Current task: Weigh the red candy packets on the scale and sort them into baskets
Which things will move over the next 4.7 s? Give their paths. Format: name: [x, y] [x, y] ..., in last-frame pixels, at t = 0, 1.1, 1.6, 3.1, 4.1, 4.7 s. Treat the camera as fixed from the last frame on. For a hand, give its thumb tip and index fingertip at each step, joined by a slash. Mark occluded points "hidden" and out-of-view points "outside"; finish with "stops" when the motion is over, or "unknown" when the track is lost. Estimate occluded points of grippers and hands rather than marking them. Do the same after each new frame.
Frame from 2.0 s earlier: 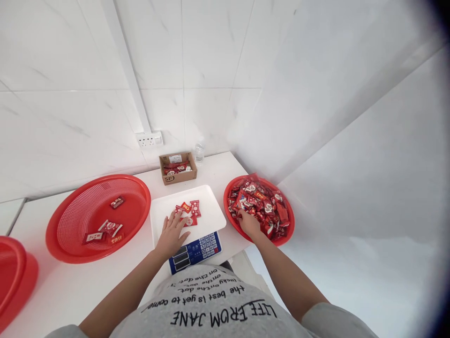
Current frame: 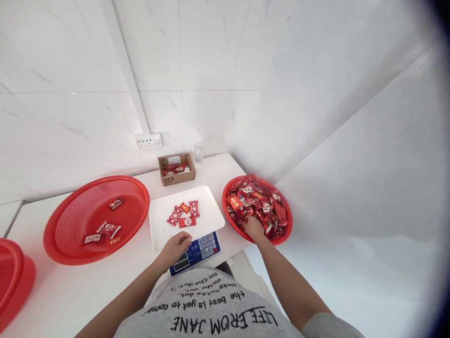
small red candy packet: hidden [198, 238] [188, 232] [185, 211] hidden hidden
orange-red candy packet: hidden [205, 250] [212, 235] [233, 221] stops
left hand: [192, 238]/[192, 241] [201, 241]/[199, 245] [193, 233]/[191, 238] [185, 216]/[188, 209] [187, 222]/[186, 211] [199, 227]/[196, 209]
right hand: [242, 222]/[242, 220] [204, 240]/[208, 243] [213, 227]/[212, 227] [238, 219]/[237, 218] stops

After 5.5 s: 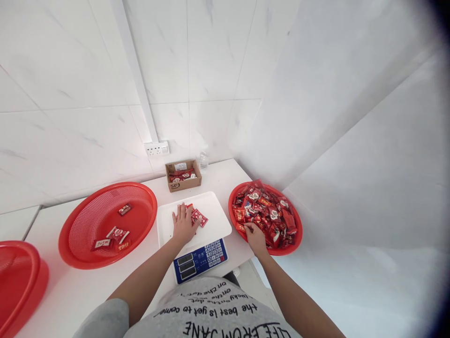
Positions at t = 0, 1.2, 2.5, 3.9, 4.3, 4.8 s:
left hand: [198, 219]/[191, 207] [201, 223]/[199, 211] [205, 226]/[203, 212] [203, 232]/[200, 214] [201, 229]/[203, 214] [205, 234]/[206, 217]

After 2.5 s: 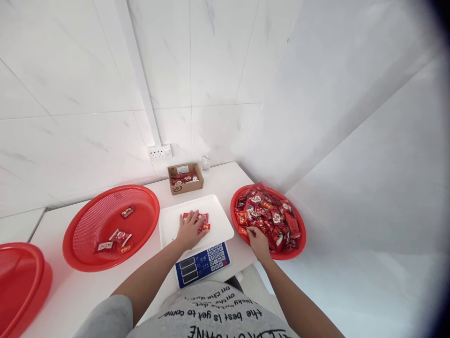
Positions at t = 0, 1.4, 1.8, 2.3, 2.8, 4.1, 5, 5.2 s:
left hand: [207, 229]/[205, 215] [205, 235]/[202, 217] [204, 232]/[205, 216] [207, 237]/[208, 220] [205, 230]/[203, 215] [183, 232]/[182, 237] [187, 234]/[186, 244] [193, 237]/[193, 238]

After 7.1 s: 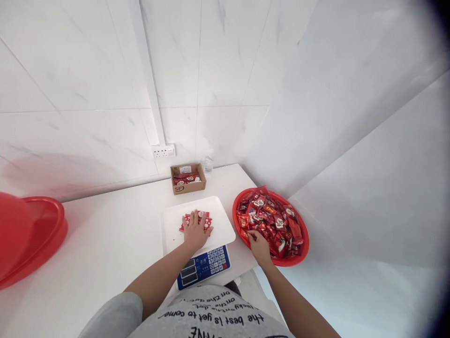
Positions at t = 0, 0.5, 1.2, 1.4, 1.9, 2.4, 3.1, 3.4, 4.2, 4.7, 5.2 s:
left hand: [212, 227]/[205, 214] [208, 233]/[208, 217] [207, 234]/[207, 219] [209, 241]/[209, 226] [200, 229]/[196, 216] [187, 234]/[186, 221] [192, 244]/[192, 230] [196, 238]/[194, 225] [197, 240]/[198, 233] [192, 233]/[192, 227] [191, 233]/[191, 225]
right hand: [249, 234]/[247, 233] [249, 234]/[246, 234] [249, 234]/[247, 233] [249, 234]/[247, 233] [249, 234]/[247, 233] [258, 231]/[258, 227] [207, 238]/[203, 228] [207, 233]/[204, 223] [204, 231]/[202, 218] [202, 227]/[198, 218] [205, 229]/[201, 218]

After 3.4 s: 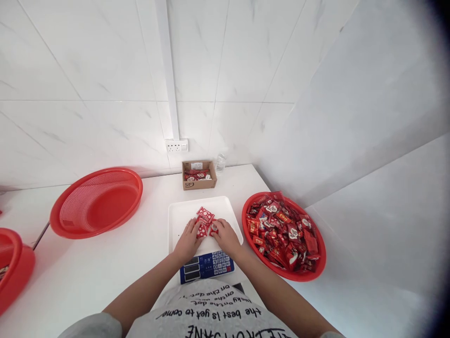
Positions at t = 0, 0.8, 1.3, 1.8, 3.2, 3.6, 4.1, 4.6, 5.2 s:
red plastic mesh basket: [97, 203] [97, 203] [97, 203] [97, 203] [108, 210] [119, 221] stops
left hand: [202, 236]/[201, 222] [203, 238]/[204, 232] [198, 231]/[199, 224] [198, 230]/[198, 222] [145, 226]/[137, 220] [173, 230]/[173, 223] [195, 225]/[197, 224] [201, 224]/[198, 215] [213, 227]/[213, 216]
right hand: [214, 232]/[211, 222] [211, 230]/[209, 217] [209, 226]/[206, 216] [212, 228]/[209, 216] [259, 242]/[256, 238] stops

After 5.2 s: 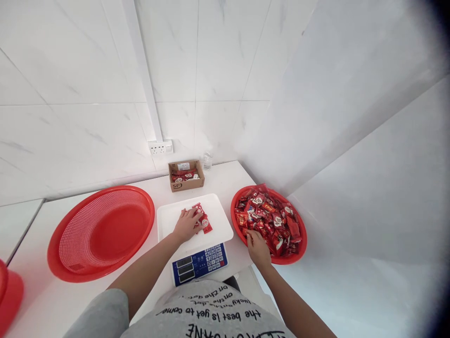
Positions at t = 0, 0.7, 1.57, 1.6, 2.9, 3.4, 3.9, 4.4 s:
handful of red candy packets: [198, 218] [199, 220] [202, 218] [201, 215] [127, 229] stops
bunch of red-and-white candy packets: [197, 228] [198, 231] [186, 232] [186, 232] [194, 229] [184, 227] [183, 231] [133, 226]
left hand: [203, 226]/[203, 215] [204, 231]/[208, 218] [207, 218]/[207, 216] [207, 216]/[207, 214] [201, 238]/[200, 223] [189, 226]/[192, 228] [182, 235]/[187, 225] [145, 225]/[137, 215]
right hand: [249, 235]/[245, 231] [249, 236]/[245, 231] [250, 235]/[245, 231] [250, 235]/[245, 231] [249, 236]/[245, 231] [249, 235]/[245, 231] [250, 236]/[245, 232] [243, 222]/[242, 224]

